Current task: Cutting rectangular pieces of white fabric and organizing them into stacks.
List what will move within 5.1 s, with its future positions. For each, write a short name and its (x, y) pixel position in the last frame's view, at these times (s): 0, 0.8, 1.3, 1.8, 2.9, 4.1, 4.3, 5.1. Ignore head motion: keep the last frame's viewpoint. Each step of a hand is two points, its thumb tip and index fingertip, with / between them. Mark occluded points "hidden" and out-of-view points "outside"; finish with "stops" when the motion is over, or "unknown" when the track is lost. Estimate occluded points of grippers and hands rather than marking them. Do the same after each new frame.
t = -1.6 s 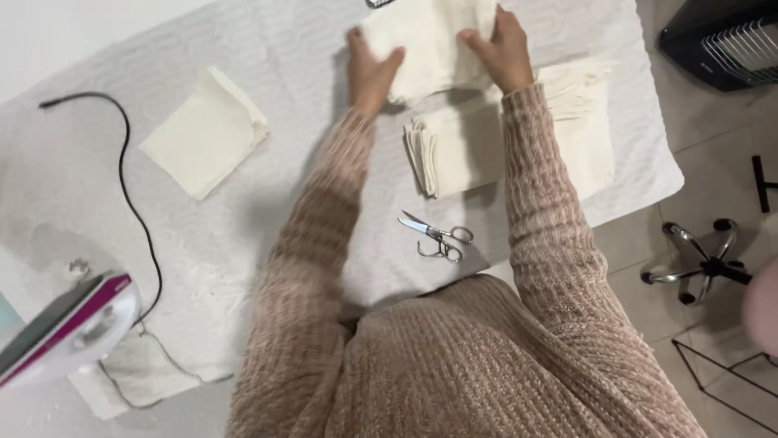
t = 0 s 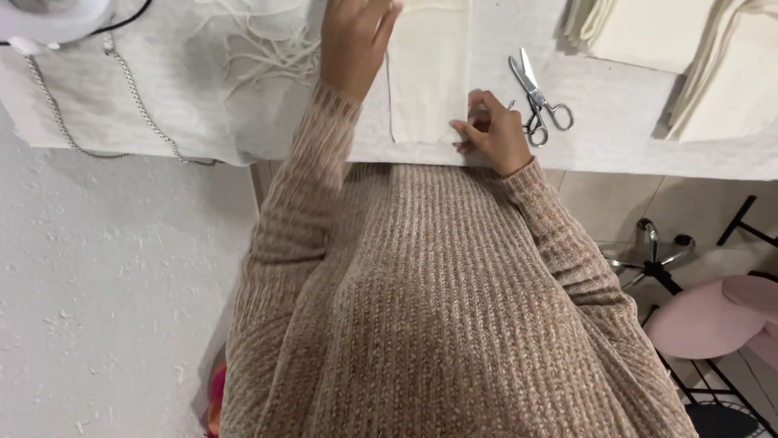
metal scissors: (536, 100) (526, 109) (520, 102) (485, 83) hidden (461, 166) (441, 178) (431, 170)
white rectangular fabric piece: (429, 71) (418, 96) (427, 71) (436, 46) (434, 74) (444, 79) (449, 81) (464, 82)
right hand: (457, 125)/(467, 104) (514, 124)/(538, 107) (517, 108)/(522, 100) (468, 92)/(480, 82) (445, 16)/(466, 11) (463, 193)/(442, 166) (432, 209)/(427, 186) (414, 189)/(423, 190)

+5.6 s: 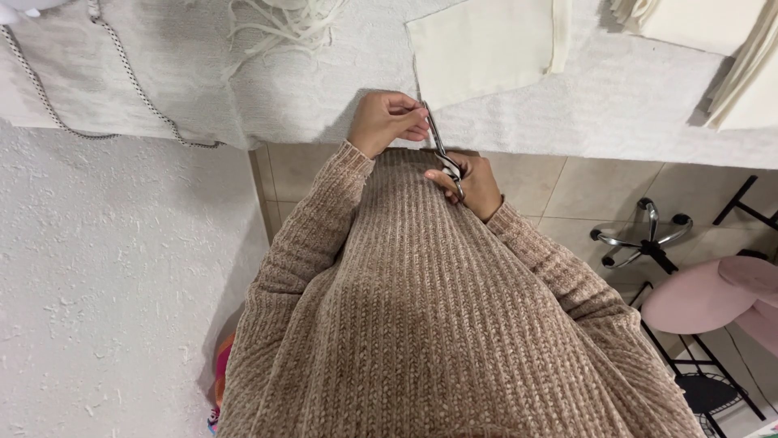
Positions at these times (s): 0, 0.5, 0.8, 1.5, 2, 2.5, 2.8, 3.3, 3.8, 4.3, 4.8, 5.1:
metal scissors: (440, 151) (440, 143) (440, 136) (439, 135) (440, 133) (440, 122) (441, 117) (440, 102) (440, 99) (443, 96) (443, 86) (457, 89)
white rectangular fabric piece: (489, 49) (489, 46) (488, 45) (489, 46) (490, 47) (494, 52) (495, 50) (500, 56) (501, 52) (504, 50) (501, 50) (487, 38)
left hand: (423, 112)/(422, 111) (423, 117)/(425, 113) (423, 118)/(425, 114) (423, 96)/(421, 95) (422, 99)/(423, 96) (422, 103)/(424, 99) (423, 104)/(426, 100) (428, 110)/(427, 110) (411, 72)/(411, 59) (431, 60)/(429, 59) (424, 62)/(427, 63) (418, 72)/(415, 72)
right hand: (427, 174)/(442, 181) (422, 162)/(435, 171) (422, 154)/(437, 166) (420, 157)/(440, 166) (422, 156)/(440, 164) (423, 140)/(441, 150) (423, 137)/(442, 147) (421, 120)/(439, 135) (425, 124)/(428, 122) (429, 121)/(428, 109) (422, 103)/(441, 119) (433, 106)/(450, 118)

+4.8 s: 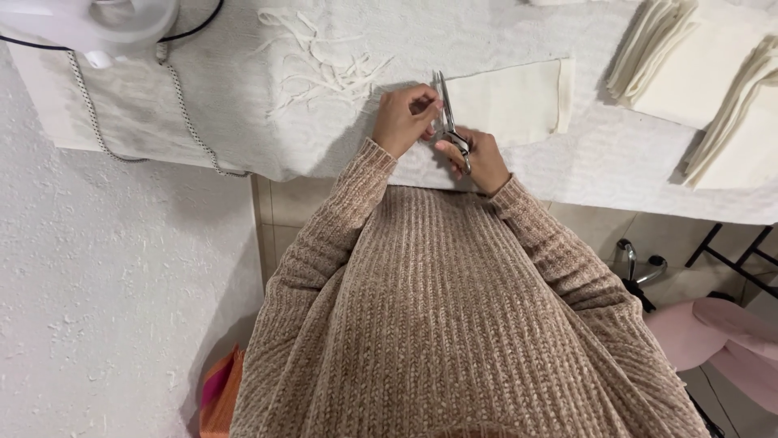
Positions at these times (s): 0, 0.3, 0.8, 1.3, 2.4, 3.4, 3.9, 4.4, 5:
metal scissors: (451, 127) (464, 130) (553, 125) (571, 90) (526, 158) outside (544, 54) (595, 79) (523, 130)
white rectangular fabric piece: (509, 102) (501, 94) (501, 94) (501, 94) (490, 104) (495, 102) (484, 98) (525, 55) (472, 93)
left hand: (434, 105)/(437, 106) (428, 113)/(425, 113) (415, 127)/(412, 124) (391, 71)/(396, 47) (434, 76)/(458, 72) (455, 136)/(448, 109) (468, 67)/(460, 73) (476, 56)/(483, 52) (448, 138)/(447, 137)
right hand: (431, 140)/(448, 154) (442, 143)/(456, 154) (519, 131)/(528, 137) (579, 78)/(562, 83) (518, 153)/(531, 149) (514, 2)/outside (534, 59)/(544, 40) (576, 54)/(600, 43) (502, 128)/(522, 123)

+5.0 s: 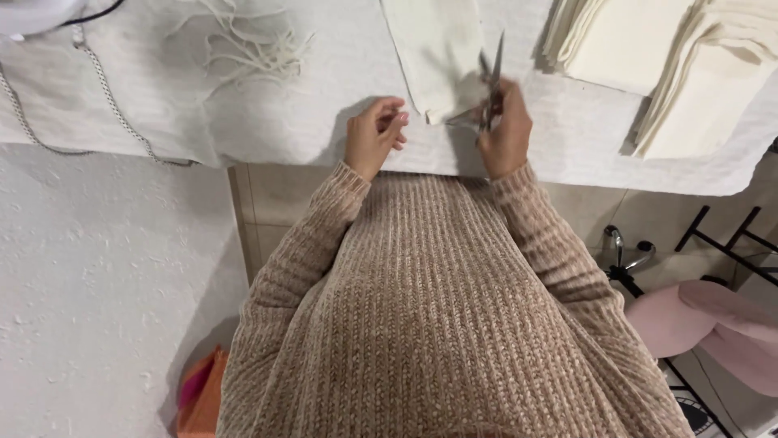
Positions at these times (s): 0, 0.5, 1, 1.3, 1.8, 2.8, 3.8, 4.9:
metal scissors: (491, 88) (489, 84) (453, 164) (449, 183) (437, 178) (436, 167) (437, 149) (438, 124)
white rectangular fabric piece: (435, 51) (422, 71) (424, 87) (433, 81) (444, 87) (448, 83) (454, 80) (457, 77)
left hand: (414, 103)/(412, 102) (413, 132)/(411, 138) (401, 131)/(404, 135) (408, 138)/(408, 134) (417, 138)/(415, 135) (420, 142)/(421, 139) (418, 146)/(421, 140) (419, 152)/(422, 146)
right hand: (469, 89)/(489, 80) (464, 101)/(487, 97) (434, 181)/(442, 179) (438, 197)/(448, 203) (421, 191)/(431, 192) (421, 183)/(431, 184) (419, 163)/(432, 170) (416, 137)/(433, 145)

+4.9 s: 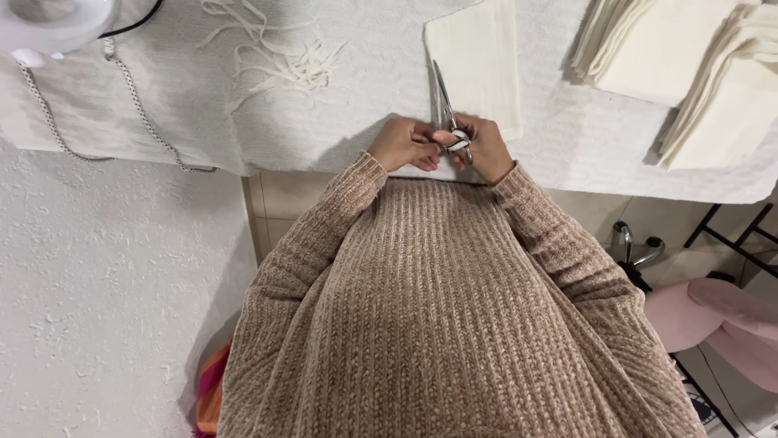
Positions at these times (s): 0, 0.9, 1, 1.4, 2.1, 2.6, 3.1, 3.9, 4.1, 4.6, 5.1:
metal scissors: (452, 119) (451, 95) (451, 95) (450, 80) (546, 108) (533, 112) stops
white rectangular fabric piece: (477, 73) (476, 69) (476, 68) (476, 61) (476, 61) (489, 44) outside outside outside outside hidden
white rectangular fabric piece: hidden hidden hidden hidden hidden hidden hidden outside outside outside (448, 72)
thin white fabric strip: (435, 116) (435, 108) (436, 108) (435, 106) (310, 77) hidden hidden hidden hidden hidden hidden
left hand: (434, 148)/(437, 142) (436, 152)/(437, 146) (435, 152)/(437, 147) (437, 155)/(438, 151) (415, 26)/outside (481, 3)/outside outside outside outside outside (381, 90)/(392, 96)
right hand: (432, 134)/(449, 142) (426, 113)/(446, 120) (426, 115)/(447, 120) (425, 99)/(447, 108) (561, 125)/(566, 106) (505, 93)/(523, 96) outside outside outside (565, 15)/(571, 30) (495, 100)/(497, 100)

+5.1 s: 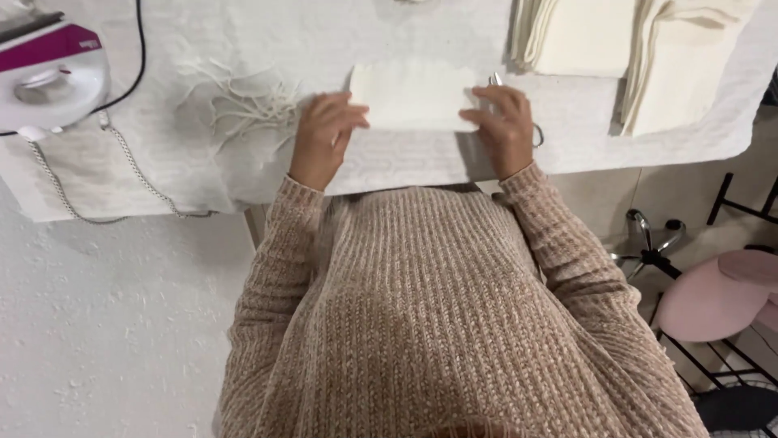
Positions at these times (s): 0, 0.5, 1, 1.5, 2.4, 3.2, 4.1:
metal scissors: (511, 112) (511, 112) (511, 112) (511, 112) (511, 112) (511, 112) (446, 200)
white rectangular fabric piece: (413, 96) (415, 128) (418, 117) (419, 120) (433, 114) (409, 90) (429, 100)
left hand: (356, 122)/(365, 125) (408, 127)/(434, 103) (393, 107)/(383, 86) (384, 104)/(380, 94) (381, 112)/(380, 108) (393, 149)/(391, 150) (402, 151)/(400, 149)
right hand: (465, 113)/(465, 112) (419, 143)/(428, 104) (472, 95)/(483, 70) (469, 96)/(477, 86) (488, 74)/(491, 74) (441, 92)/(441, 80) (442, 190)/(423, 174)

